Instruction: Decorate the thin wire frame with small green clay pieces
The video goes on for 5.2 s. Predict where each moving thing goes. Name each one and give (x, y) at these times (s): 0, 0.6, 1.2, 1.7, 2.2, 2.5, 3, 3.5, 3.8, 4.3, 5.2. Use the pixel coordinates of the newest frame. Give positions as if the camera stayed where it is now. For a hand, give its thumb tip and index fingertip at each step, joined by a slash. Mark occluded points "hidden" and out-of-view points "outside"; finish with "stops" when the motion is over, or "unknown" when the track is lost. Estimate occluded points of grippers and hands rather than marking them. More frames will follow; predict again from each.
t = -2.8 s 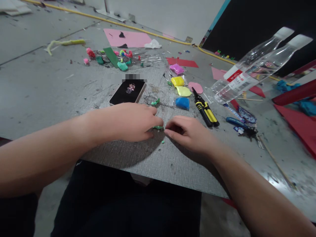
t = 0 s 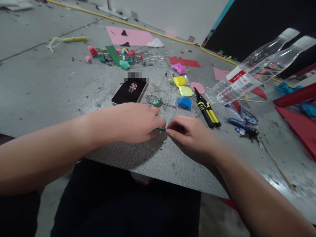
thin wire with green clay: (162, 128) (163, 130) (160, 131) (165, 129) (180, 108) (181, 109) (177, 102) (179, 105) (178, 107) (177, 104) (174, 103)
left hand: (154, 133)/(156, 129) (153, 136)/(155, 131) (155, 134)/(157, 129) (160, 135)/(159, 137) (187, 107)/(178, 112) (186, 106)/(178, 111) (181, 100)/(172, 105) (179, 107)/(173, 109) (179, 106)/(174, 109) (179, 109)/(174, 106) (172, 106)/(170, 104)
right hand: (166, 131)/(170, 133) (166, 131)/(170, 134) (167, 132)/(171, 134) (168, 131)/(169, 133) (175, 116)/(179, 120) (175, 114)/(180, 117) (172, 107)/(176, 114) (180, 107)/(178, 111) (180, 108)/(178, 112) (180, 105)/(178, 110) (186, 99)/(185, 110)

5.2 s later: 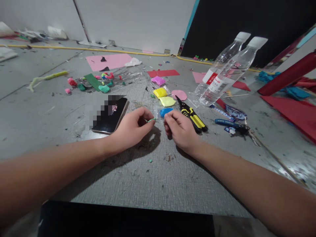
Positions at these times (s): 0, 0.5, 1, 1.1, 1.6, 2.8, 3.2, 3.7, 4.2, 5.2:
thin wire with green clay: (154, 120) (152, 125) (159, 128) (160, 128) (159, 128) (158, 122) stops
left hand: (153, 123)/(151, 122) (149, 128)/(152, 126) (145, 144)/(154, 149) (145, 144)/(156, 149) (147, 142)/(157, 148) (160, 124)/(156, 127) (158, 124)/(154, 125) (153, 121)/(152, 114) (158, 116)/(150, 123) (159, 118)/(149, 125)
right hand: (164, 115)/(166, 125) (156, 119)/(161, 121) (159, 116)/(163, 122) (159, 117)/(162, 122) (159, 118)/(162, 124) (158, 120)/(162, 125) stops

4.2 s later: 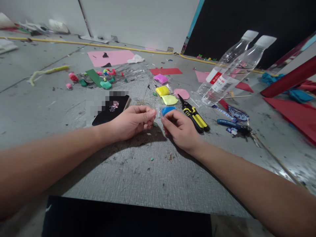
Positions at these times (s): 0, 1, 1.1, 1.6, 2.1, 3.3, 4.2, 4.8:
left hand: (161, 113)/(152, 120) (162, 116)/(151, 122) (162, 113)/(152, 123) (161, 116)/(154, 120) (161, 121)/(154, 119) (162, 114)/(156, 120) (162, 121)/(158, 125) (164, 128)/(156, 128)
right hand: (159, 119)/(165, 124) (160, 120)/(164, 125) (159, 120)/(164, 125) (161, 124)/(164, 122) stops

